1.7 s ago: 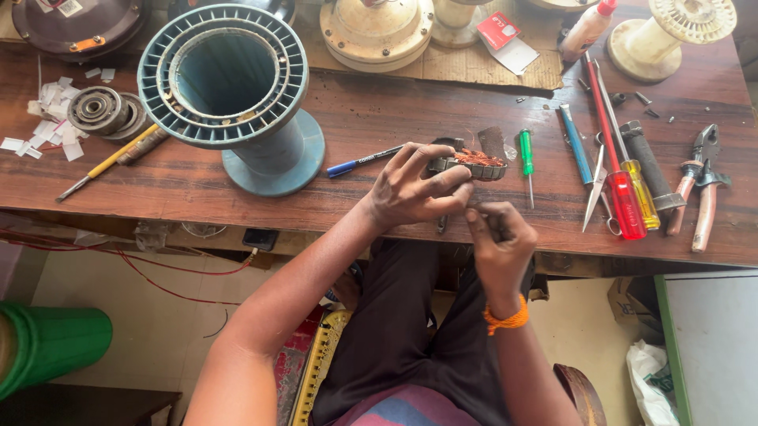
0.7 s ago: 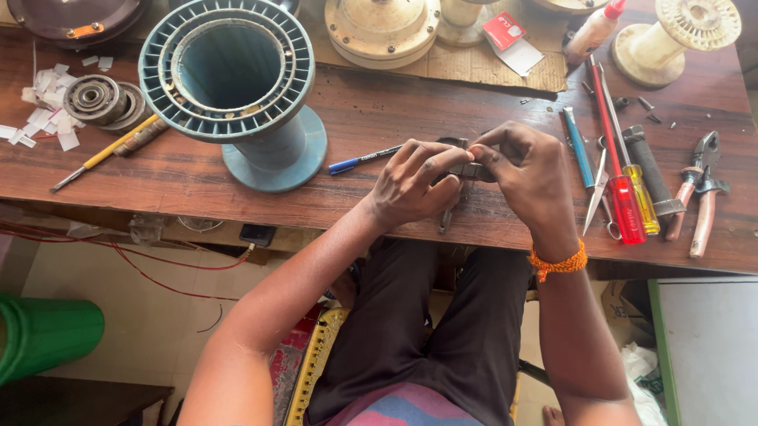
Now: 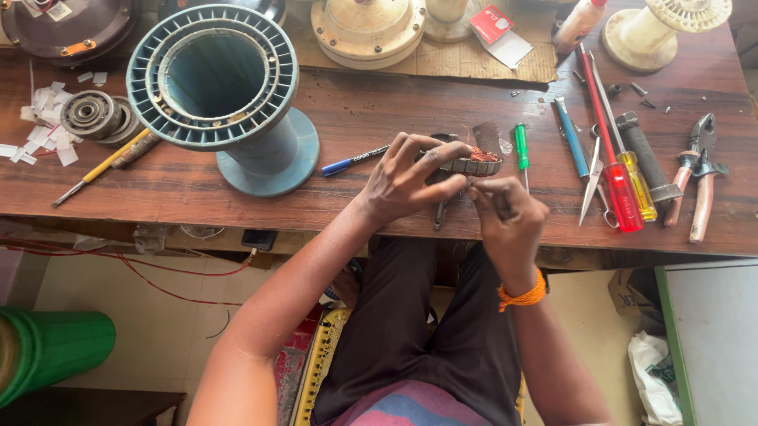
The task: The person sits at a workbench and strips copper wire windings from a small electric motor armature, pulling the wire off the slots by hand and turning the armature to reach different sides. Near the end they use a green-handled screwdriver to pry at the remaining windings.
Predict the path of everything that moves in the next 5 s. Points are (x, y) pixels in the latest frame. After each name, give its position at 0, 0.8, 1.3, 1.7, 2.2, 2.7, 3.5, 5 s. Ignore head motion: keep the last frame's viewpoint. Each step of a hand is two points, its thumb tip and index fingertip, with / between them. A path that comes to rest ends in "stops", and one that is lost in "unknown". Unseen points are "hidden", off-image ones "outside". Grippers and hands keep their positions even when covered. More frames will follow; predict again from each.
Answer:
copper-wound motor armature: (469, 163) (456, 162) (467, 166) (468, 161) (463, 162) (455, 164) (470, 162) (449, 155)
left hand: (451, 180)/(458, 176) (449, 175)/(433, 178) (456, 180)/(438, 180) (456, 183)/(472, 183) (455, 178)/(442, 179) (455, 177)/(438, 179) (447, 178)/(434, 179) (384, 128)/(384, 126)
right hand: (473, 188)/(481, 186) (461, 143)/(468, 138) (493, 166)/(499, 165) (467, 196)/(474, 200) (474, 169)/(479, 167) (461, 148)/(464, 144) (479, 179)/(486, 182) (460, 198)/(461, 195)

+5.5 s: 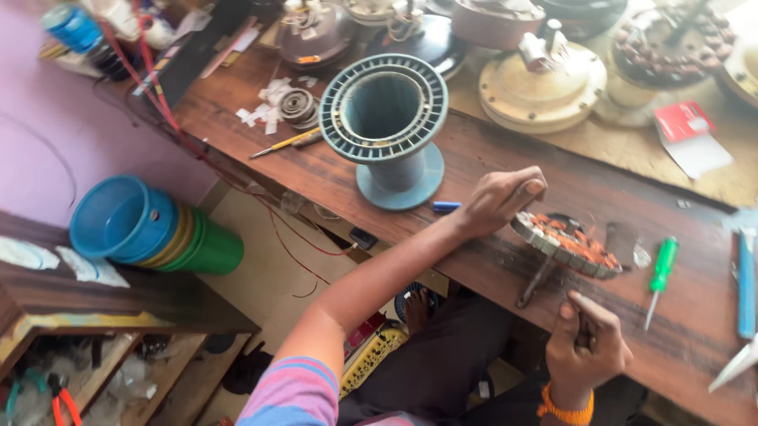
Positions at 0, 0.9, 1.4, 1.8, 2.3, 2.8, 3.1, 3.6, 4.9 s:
left hand: (542, 183)/(537, 196) (544, 182)/(530, 183) (548, 188)/(540, 188) (562, 194)/(557, 192) (538, 188)/(536, 189) (538, 173)/(524, 183) (529, 181)/(520, 184) (527, 197)/(519, 203) (534, 211)/(529, 210)
right hand: (570, 298)/(580, 296) (573, 278)/(584, 276) (590, 281)/(605, 277) (619, 290)/(619, 285) (567, 278)/(579, 273) (552, 272)/(559, 276) (556, 275)/(564, 292) (569, 280)/(560, 279) (563, 289)/(562, 277)

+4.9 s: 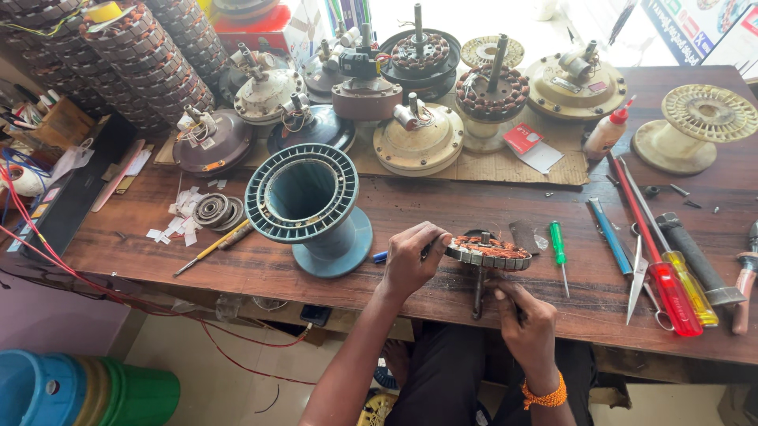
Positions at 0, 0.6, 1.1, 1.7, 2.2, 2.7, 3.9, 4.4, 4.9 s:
copper-wound motor armature: (487, 253) (487, 253) (487, 253) (487, 253) (487, 253) (487, 253) (497, 259) (502, 265) (501, 264)
green-handled screwdriver: (559, 253) (559, 253) (559, 253) (559, 253) (559, 253) (559, 253) (560, 250) (649, 262) (592, 296)
small dark sandpaper strip: (522, 237) (522, 237) (522, 237) (522, 237) (522, 237) (522, 237) (522, 237) (584, 259) (529, 267)
left hand: (450, 235)/(446, 236) (448, 231)/(443, 234) (445, 224)/(439, 229) (444, 223)/(439, 225) (437, 241)/(434, 242) (458, 271)/(449, 273) (485, 284)/(487, 245) (514, 295)/(501, 257) (517, 292)/(511, 259)
right hand: (498, 291)/(493, 282) (498, 287)/(492, 278) (497, 284)/(494, 276) (502, 278)/(497, 267) (498, 281)/(496, 270) (504, 287)/(500, 277) (540, 259)/(565, 229) (652, 282)/(656, 263) (581, 304)/(607, 287)

